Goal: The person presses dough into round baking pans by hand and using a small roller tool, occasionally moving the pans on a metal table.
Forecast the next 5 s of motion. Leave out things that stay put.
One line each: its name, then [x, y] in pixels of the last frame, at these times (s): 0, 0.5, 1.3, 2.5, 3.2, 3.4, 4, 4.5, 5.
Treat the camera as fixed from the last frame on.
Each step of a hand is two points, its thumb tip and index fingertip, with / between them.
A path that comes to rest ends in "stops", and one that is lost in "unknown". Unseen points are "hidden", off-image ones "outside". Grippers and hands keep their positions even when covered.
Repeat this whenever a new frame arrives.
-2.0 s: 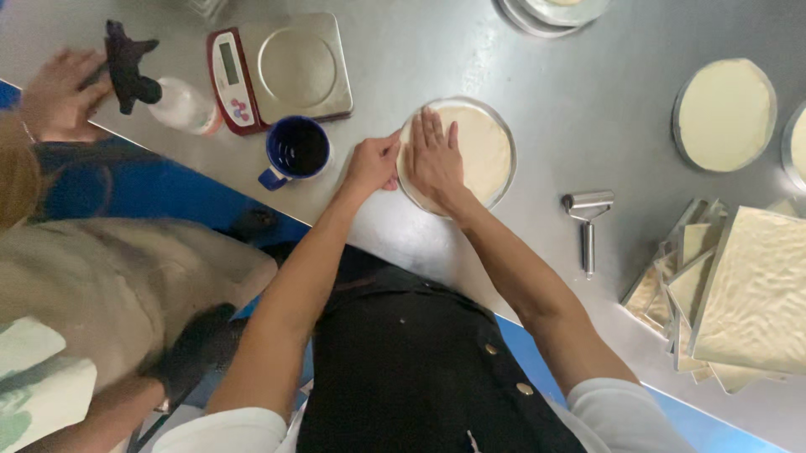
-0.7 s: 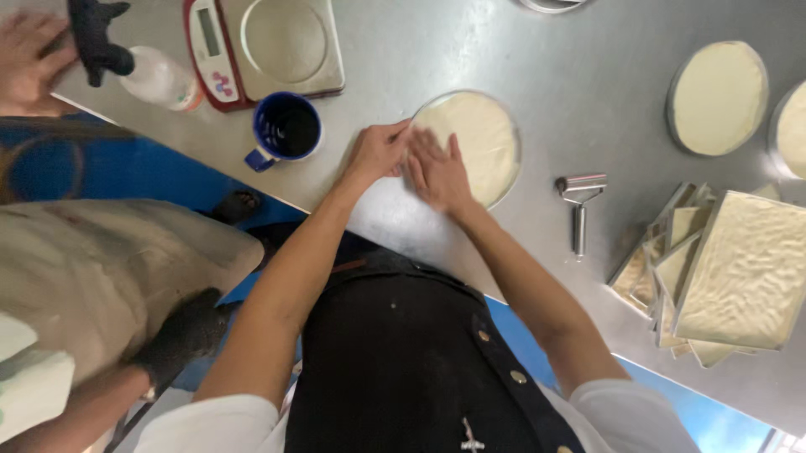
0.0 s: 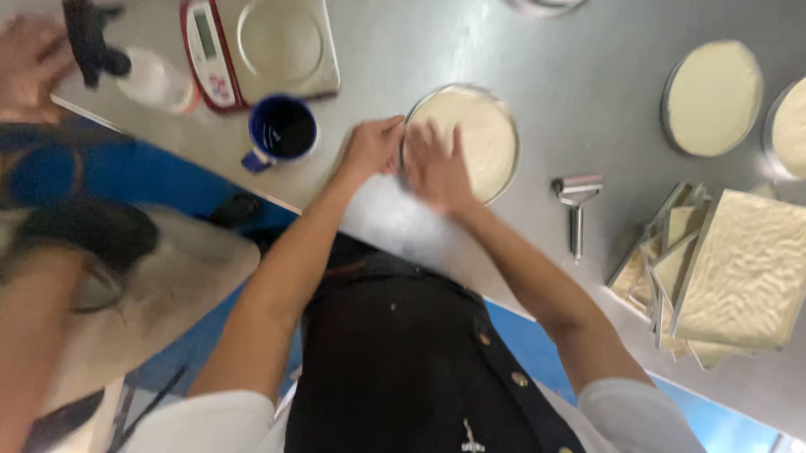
round metal pan with dough: [460, 145] [459, 142] [466, 147] [464, 162] [468, 164] [468, 164] [465, 163] [618, 69] [618, 69]
left hand: [402, 125]/[406, 120] [400, 129]/[407, 118] [408, 131]/[403, 140] [410, 140]/[416, 134] [412, 140]/[414, 133] [413, 141]/[417, 135] [411, 142]/[416, 137] [405, 148]/[408, 141] [407, 152]/[408, 148]
right hand: [411, 162]/[413, 135] [410, 134]/[419, 106] [410, 163]/[415, 138] [413, 148]/[423, 121] [413, 173]/[416, 146] [416, 156]/[422, 133] [435, 140]/[452, 113] [523, 112]/[552, 79] [571, 17]/[580, 16]

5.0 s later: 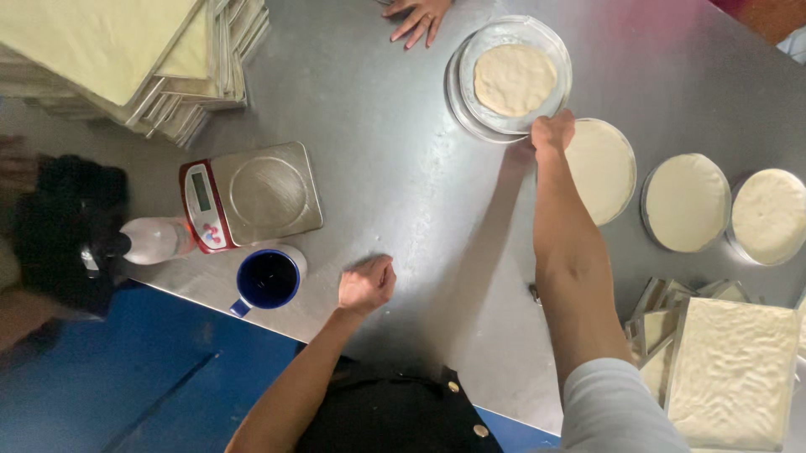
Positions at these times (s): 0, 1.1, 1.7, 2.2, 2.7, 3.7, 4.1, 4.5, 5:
round metal pan with dough: [515, 74] [427, 299] [427, 306] [435, 299] [431, 289] [449, 288] [449, 282] [467, 302] [469, 311]
small steel dough roller: [535, 294] [553, 306] [412, 227] [433, 224] [446, 283] [502, 249] [463, 296] [445, 265] [463, 270]
left hand: [389, 263]/[390, 260] [374, 252]/[370, 225] [373, 248]/[375, 222] [375, 253]/[378, 222] [380, 225]/[383, 198] [383, 229]/[391, 203] [385, 231]/[388, 201] [401, 249]/[398, 212] [400, 245]/[410, 218]
right hand: [548, 116]/[557, 113] [541, 326]/[562, 309] [414, 242]/[423, 232] [434, 243]/[443, 224] [454, 303]/[460, 277] [518, 265]/[508, 246] [473, 321]/[472, 297] [440, 295]/[454, 267] [484, 291]/[473, 266]

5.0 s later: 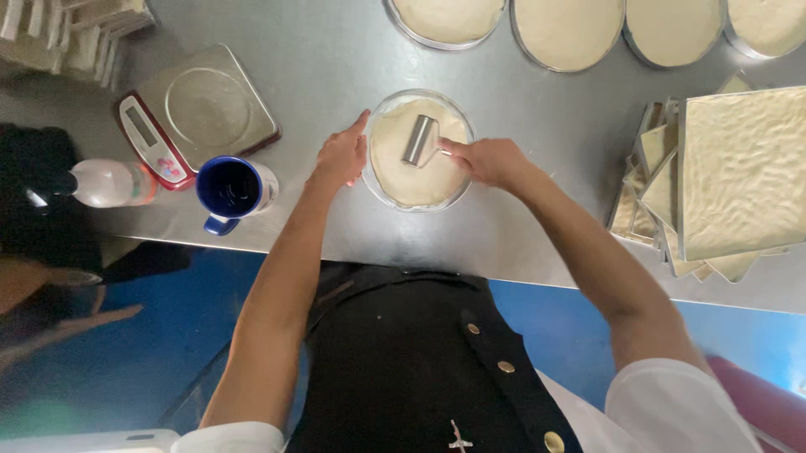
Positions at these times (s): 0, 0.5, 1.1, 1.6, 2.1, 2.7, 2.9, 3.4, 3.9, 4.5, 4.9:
round metal pan with dough: [418, 148] [426, 135] [427, 131] [407, 137] [394, 138] [405, 142] [402, 142] [405, 147] [407, 145] [412, 156] [414, 137]
small steel dough roller: [429, 143] [438, 102] [417, 132] [435, 151] [426, 151] [383, 124] [484, 124] [534, 178] stops
left hand: [363, 143]/[366, 114] [380, 149]/[356, 122] [372, 146]/[364, 113] [361, 159]/[340, 132] [333, 139]/[333, 114] [342, 150]/[344, 124] [343, 153]/[342, 125] [343, 148]/[348, 124] [344, 148]/[347, 124] [348, 147]/[356, 134] [355, 146]/[361, 122]
right hand: [457, 160]/[441, 140] [444, 131]/[444, 101] [426, 155]/[426, 137] [456, 173]/[448, 152] [461, 169]/[438, 148] [417, 135]/[413, 120] [492, 150]/[497, 134] [366, 196]/[358, 163] [354, 146]/[357, 118] [355, 163]/[358, 132] [369, 140]/[376, 109]

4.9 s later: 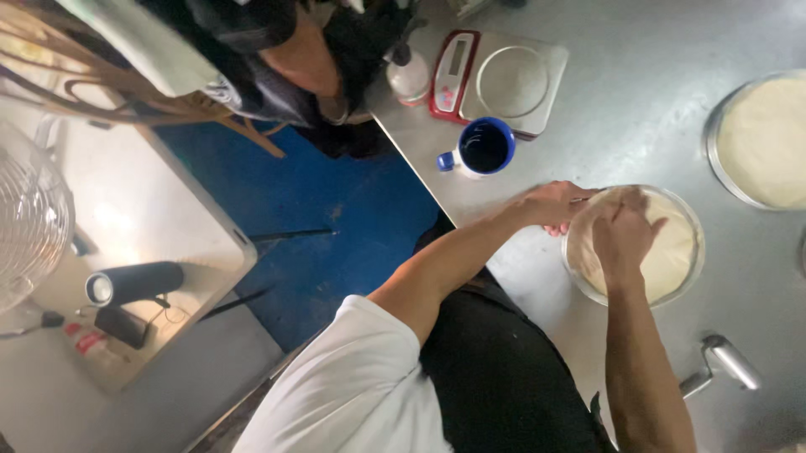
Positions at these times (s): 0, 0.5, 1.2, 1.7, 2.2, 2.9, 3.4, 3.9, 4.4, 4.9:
round metal pan with dough: [633, 247] [631, 253] [638, 253] [615, 264] [625, 262] [621, 256] [616, 268] [598, 277] [611, 278] [610, 274]
left hand: [583, 209]/[601, 197] [591, 203]/[600, 199] [582, 215]/[590, 216] [584, 211]/[588, 209] [581, 211]/[582, 211] [577, 212]/[588, 206] [578, 215]/[582, 211] [574, 226]/[581, 222] [580, 221]/[584, 223] [580, 222]/[587, 215]
right hand: [596, 215]/[621, 199] [571, 226]/[587, 205] [623, 209]/[637, 198] [575, 223]/[597, 207] [570, 235]/[584, 217] [591, 212]/[621, 199] [577, 228]/[596, 210] [565, 250]/[592, 234] [569, 239]/[585, 222] [572, 243]/[590, 225]

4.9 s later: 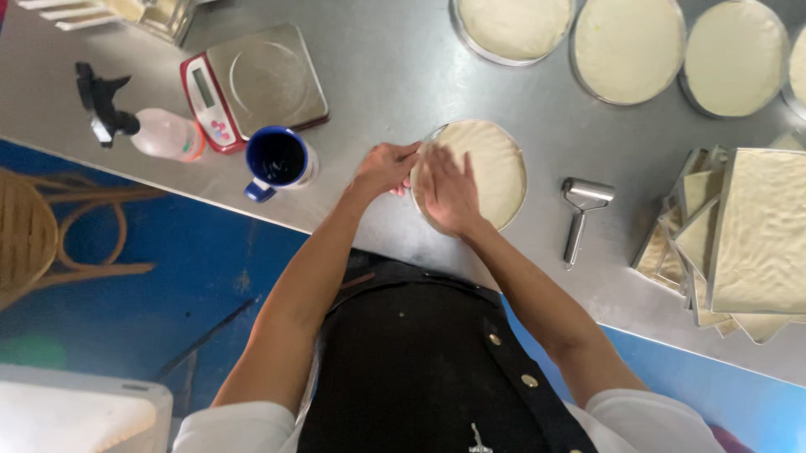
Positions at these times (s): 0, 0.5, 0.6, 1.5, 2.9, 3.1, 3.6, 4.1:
round metal pan with dough: [469, 177] [464, 191] [464, 187] [461, 183] [456, 181] [493, 147] [701, 53] [701, 53]
round metal pan with dough: [513, 21] [513, 21] [513, 21] [513, 21] [513, 21] [513, 21] [513, 21] [462, 103]
left hand: [417, 152]/[422, 141] [414, 155]/[421, 153] [415, 158]/[422, 150] [410, 152]/[417, 148] [400, 151]/[396, 136] [400, 150]/[397, 136] [395, 145]/[395, 143] [395, 136]/[388, 116]
right hand: [424, 174]/[430, 148] [431, 149]/[438, 127] [429, 155]/[436, 136] [431, 177]/[441, 149] [491, 139]/[496, 136] [537, 113]/[544, 109] [551, 25]/outside [427, 195]/[427, 167]

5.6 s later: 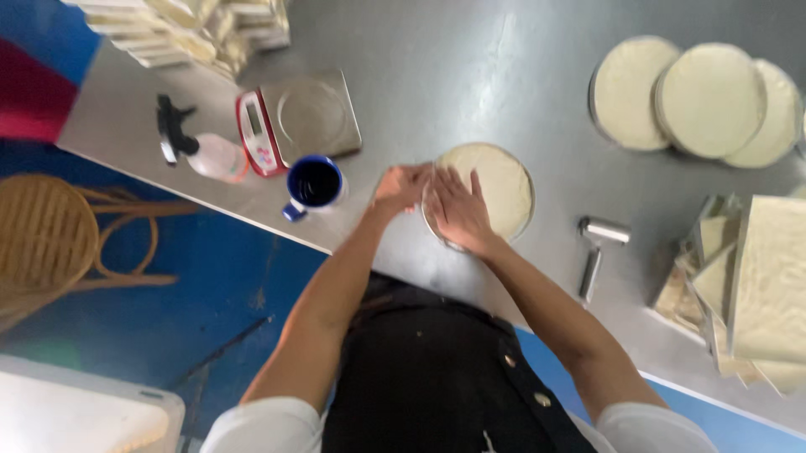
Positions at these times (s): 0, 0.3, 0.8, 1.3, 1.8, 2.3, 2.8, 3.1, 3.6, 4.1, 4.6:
right hand: [431, 201]/[433, 176] [428, 190]/[435, 164] [429, 199]/[431, 174] [445, 161]/[453, 148] [431, 180]/[437, 161] [426, 211]/[429, 184] [428, 171]/[440, 150] [426, 200]/[429, 173] [433, 175]/[449, 156] [421, 190]/[426, 166] [430, 167]/[438, 148]

